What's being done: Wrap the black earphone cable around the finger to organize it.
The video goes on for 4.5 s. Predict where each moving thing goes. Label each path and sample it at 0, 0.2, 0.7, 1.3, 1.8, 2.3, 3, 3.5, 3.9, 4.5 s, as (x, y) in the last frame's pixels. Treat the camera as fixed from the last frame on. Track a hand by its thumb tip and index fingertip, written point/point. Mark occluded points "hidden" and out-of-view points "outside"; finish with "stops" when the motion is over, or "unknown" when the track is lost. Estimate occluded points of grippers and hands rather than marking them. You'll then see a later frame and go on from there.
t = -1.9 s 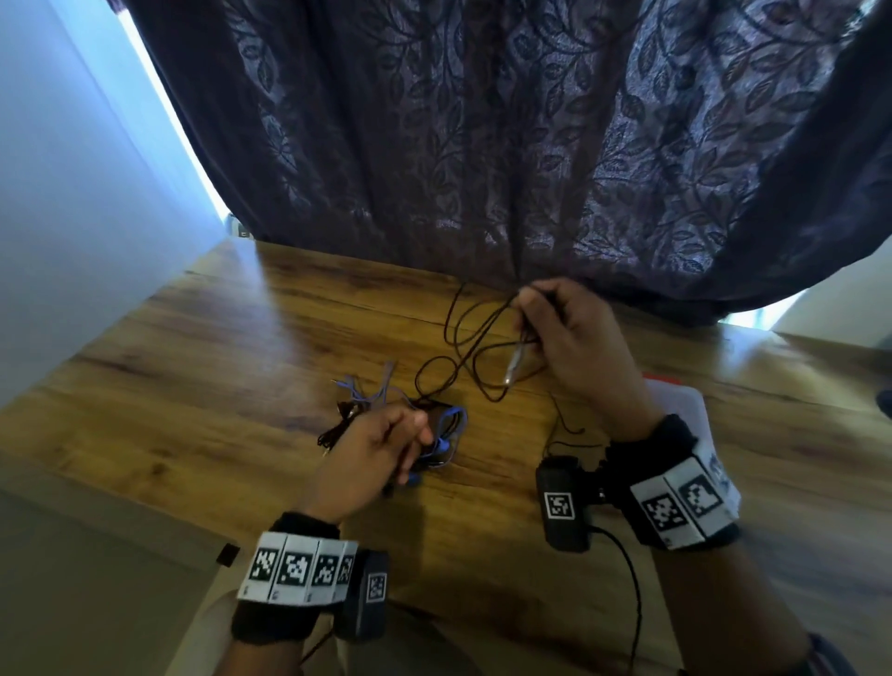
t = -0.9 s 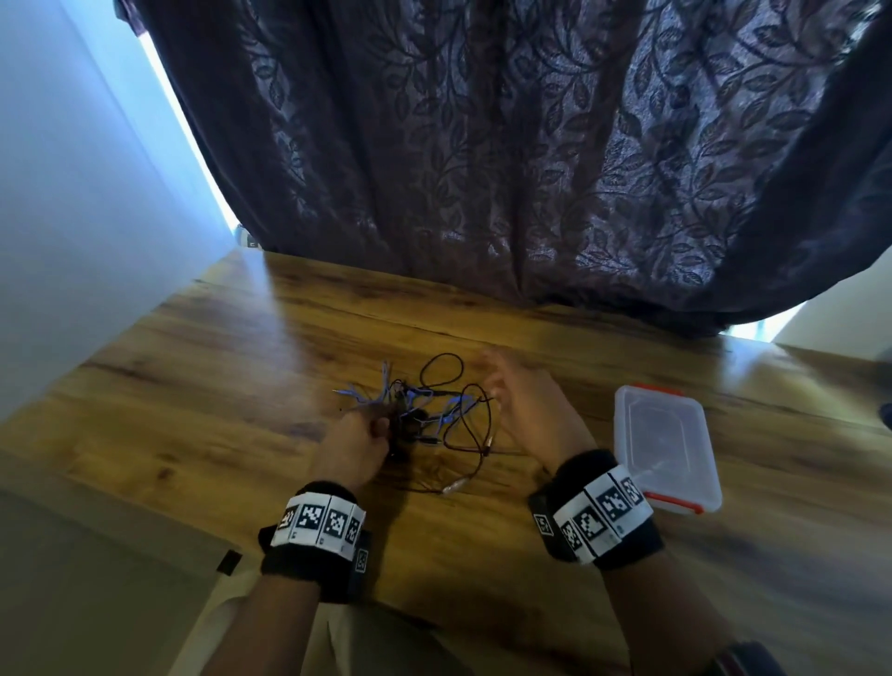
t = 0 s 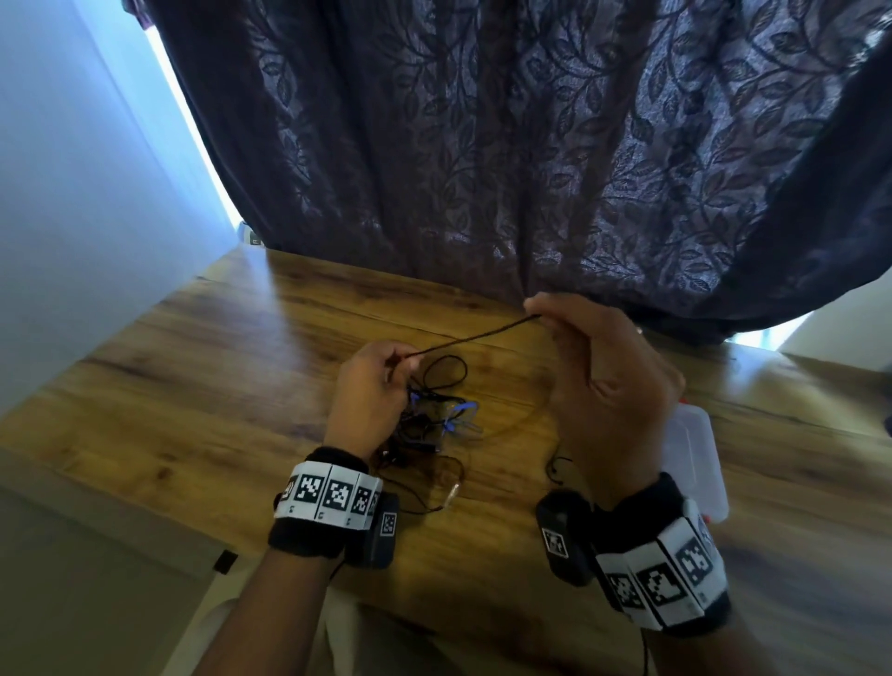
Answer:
black earphones with silver plug: (443, 348) (459, 330) (416, 407) (402, 397) (415, 398) (423, 391) (412, 397) (412, 395) (383, 384) (401, 384)
left hand: (411, 359)/(418, 354) (374, 334)/(383, 334) (403, 370)/(424, 378) (382, 363)/(430, 371) (405, 396)/(439, 392) (408, 395)/(442, 407) (404, 397)/(442, 390) (421, 416)/(445, 373) (399, 401)/(398, 338) (405, 397)/(431, 359)
right hand: (558, 316)/(548, 307) (584, 352)/(564, 342) (436, 382)/(440, 336) (440, 369)/(406, 353) (450, 356)/(413, 340) (449, 350)/(424, 329) (427, 375)/(421, 374) (433, 355)/(432, 353) (402, 462)/(397, 470) (437, 381)/(416, 393)

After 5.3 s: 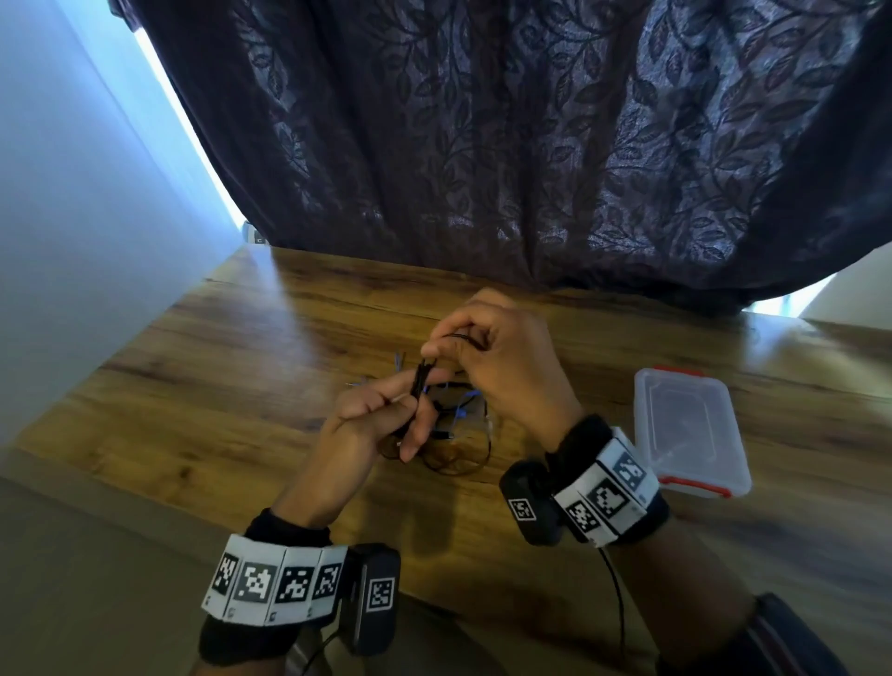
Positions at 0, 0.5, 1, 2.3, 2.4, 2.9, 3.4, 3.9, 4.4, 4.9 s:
black earphones with silver plug: (421, 381) (412, 379) (404, 354) (411, 367) (418, 376) (433, 381) (430, 413) (446, 403) (448, 405) (436, 419)
left hand: (415, 397)/(453, 373) (410, 389)/(441, 370) (413, 363)/(437, 322) (412, 400)/(442, 380) (416, 399)/(447, 392) (434, 378)/(454, 408) (446, 394)/(459, 414) (437, 381)/(440, 389) (440, 411)/(443, 393) (434, 414)/(434, 403)
right hand: (428, 344)/(434, 344) (421, 407)/(411, 421) (430, 383)/(402, 391) (419, 444)/(404, 445) (432, 411)/(422, 406) (446, 377)/(423, 346) (456, 387)/(445, 374) (460, 370)/(453, 359) (468, 401)/(464, 385) (600, 425)/(592, 444)

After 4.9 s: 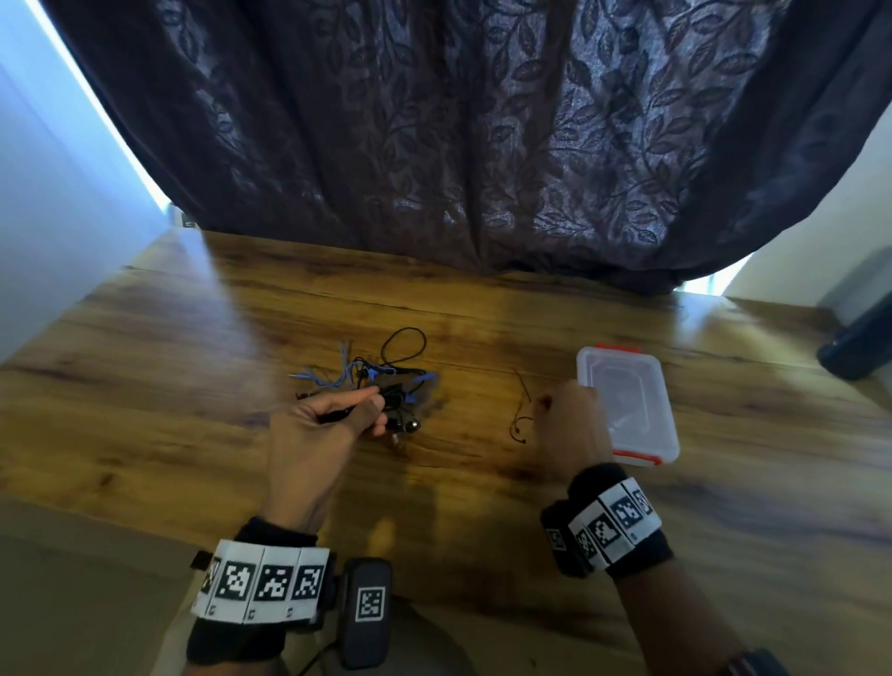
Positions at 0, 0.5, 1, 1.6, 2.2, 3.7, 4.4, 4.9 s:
black earphones with silver plug: (379, 406) (373, 405) (365, 401) (348, 394) (362, 391) (372, 388) (342, 401) (339, 392)
thin black twist tie: (527, 418) hidden hidden (408, 437) (383, 407) (369, 407) hidden hidden
left hand: (377, 401)/(376, 390) (368, 398)/(366, 391) (361, 393)/(357, 389) (351, 378)/(349, 376) (380, 383)/(380, 374) (369, 378)/(363, 364) (374, 389)/(374, 370) (375, 379)/(364, 366)
right hand: (544, 403)/(536, 421) (537, 408)/(532, 415) (536, 406)/(533, 416) (409, 408)/(408, 404) (382, 391)/(369, 390) (380, 395)/(414, 383) (382, 386)/(400, 363) (379, 411)/(377, 386)

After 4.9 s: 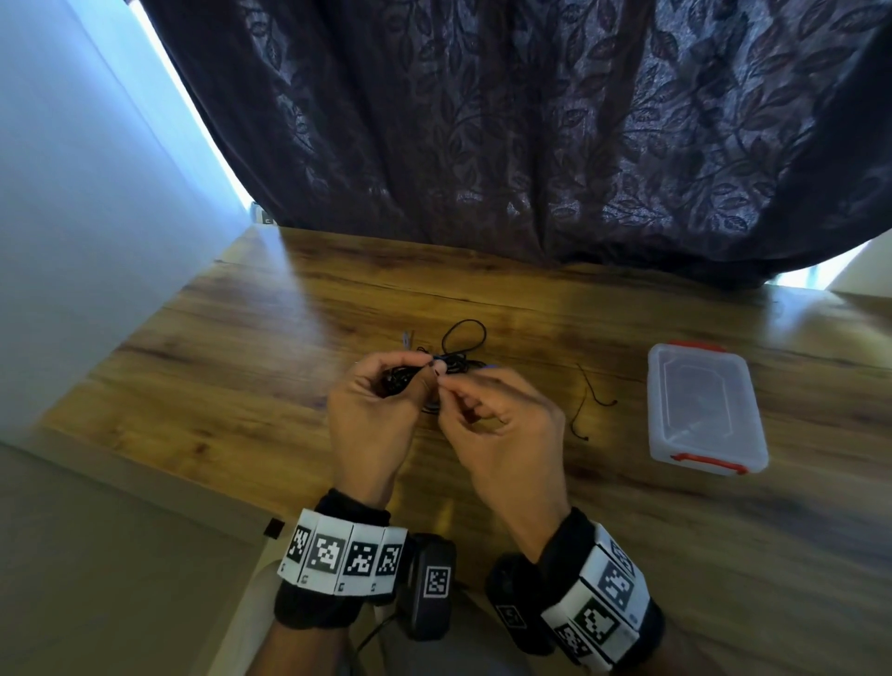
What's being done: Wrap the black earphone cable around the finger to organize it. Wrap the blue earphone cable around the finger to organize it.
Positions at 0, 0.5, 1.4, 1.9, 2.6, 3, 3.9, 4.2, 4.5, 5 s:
black earphones with silver plug: (407, 379) (407, 383) (409, 392) (431, 403) (418, 413) (410, 419) (384, 423) stops
black earphones: (460, 343) (460, 343) (460, 343) (460, 343) (460, 343) (460, 343) (423, 356) (446, 316) (441, 336) (448, 296)
blue earphones: (480, 373) (480, 373) (480, 373) (480, 373) (480, 373) (480, 373) (465, 328) (475, 309) (477, 329) (473, 390)
left hand: (440, 368)/(430, 355) (436, 372)/(430, 357) (442, 380)/(439, 364) (439, 400)/(438, 382) (440, 419)/(448, 408) (413, 427)/(414, 415) (446, 378)/(436, 336) (466, 347)/(464, 339) (438, 332)/(441, 321) (431, 296)/(438, 314)
right hand: (444, 399)/(442, 375) (446, 397)/(442, 371) (443, 376)/(438, 364) (474, 385)/(461, 381) (471, 409)/(455, 399) (466, 393)/(457, 386) (475, 327)/(467, 325) (484, 307)/(484, 301) (483, 344)/(479, 316) (481, 258)/(475, 258)

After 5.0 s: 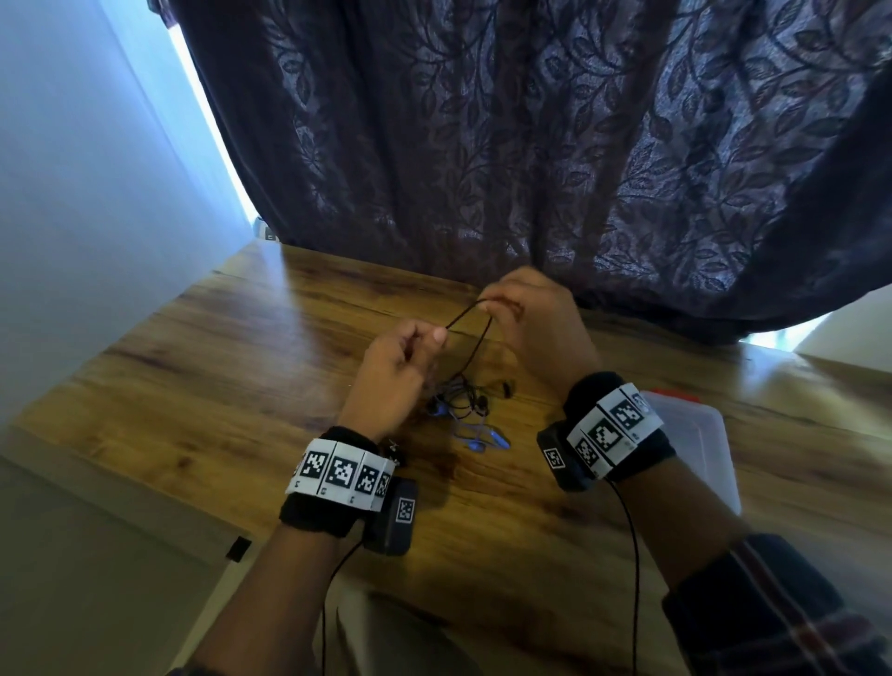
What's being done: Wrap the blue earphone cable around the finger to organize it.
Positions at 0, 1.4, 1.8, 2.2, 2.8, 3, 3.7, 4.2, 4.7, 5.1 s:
black earphones: (470, 342) (406, 383) (389, 379) (414, 390) (390, 361) (399, 366) (452, 359) (443, 369) (418, 336) (422, 347)
blue earphones: (471, 425) (469, 436) (464, 447) (471, 475) (442, 429) (433, 414) (480, 467) (475, 468) (469, 484) (468, 476)
left hand: (438, 332)/(443, 349) (399, 394)/(436, 378) (410, 370)/(431, 345) (415, 388)/(443, 389) (383, 336)/(414, 313) (390, 345)/(403, 314) (441, 369)/(466, 333) (425, 375)/(447, 360) (410, 345)/(415, 303) (417, 387)/(436, 325)
right hand: (487, 300)/(482, 299) (423, 376)/(418, 371) (426, 383)/(405, 383) (436, 397)/(423, 393) (417, 417)/(401, 432) (400, 455)/(394, 459) (440, 368)/(415, 375) (454, 369)/(440, 358) (416, 403)/(400, 408) (432, 424)/(414, 424)

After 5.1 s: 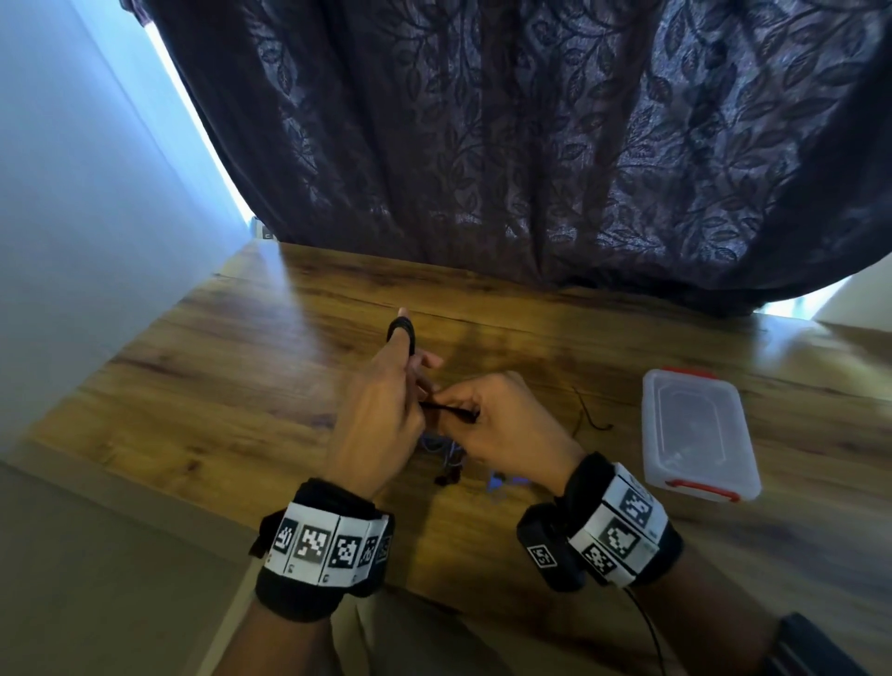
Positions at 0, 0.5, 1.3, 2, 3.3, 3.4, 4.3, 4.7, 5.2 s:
black earphones: (403, 337) (416, 368) (354, 333) (316, 307) (292, 361) (286, 372) (420, 400) stops
blue earphones: (474, 467) (454, 415) (460, 384) (474, 361) (441, 419) (449, 415) (464, 429) (461, 427) (456, 429)
left hand: (416, 379)/(431, 313) (413, 384)/(429, 385) (359, 335)/(375, 316) (326, 314)/(339, 286) (301, 368)/(317, 347) (298, 375)/(315, 360) (451, 402)/(452, 402) (434, 386)/(440, 404) (444, 392)/(450, 397)
right hand: (433, 415)/(415, 416) (448, 364)/(439, 356) (497, 360)/(493, 372) (520, 357)/(532, 359) (455, 414)/(457, 385) (460, 408)/(464, 384) (461, 408)/(458, 388) (462, 406)/(458, 400) (457, 397)/(456, 388)

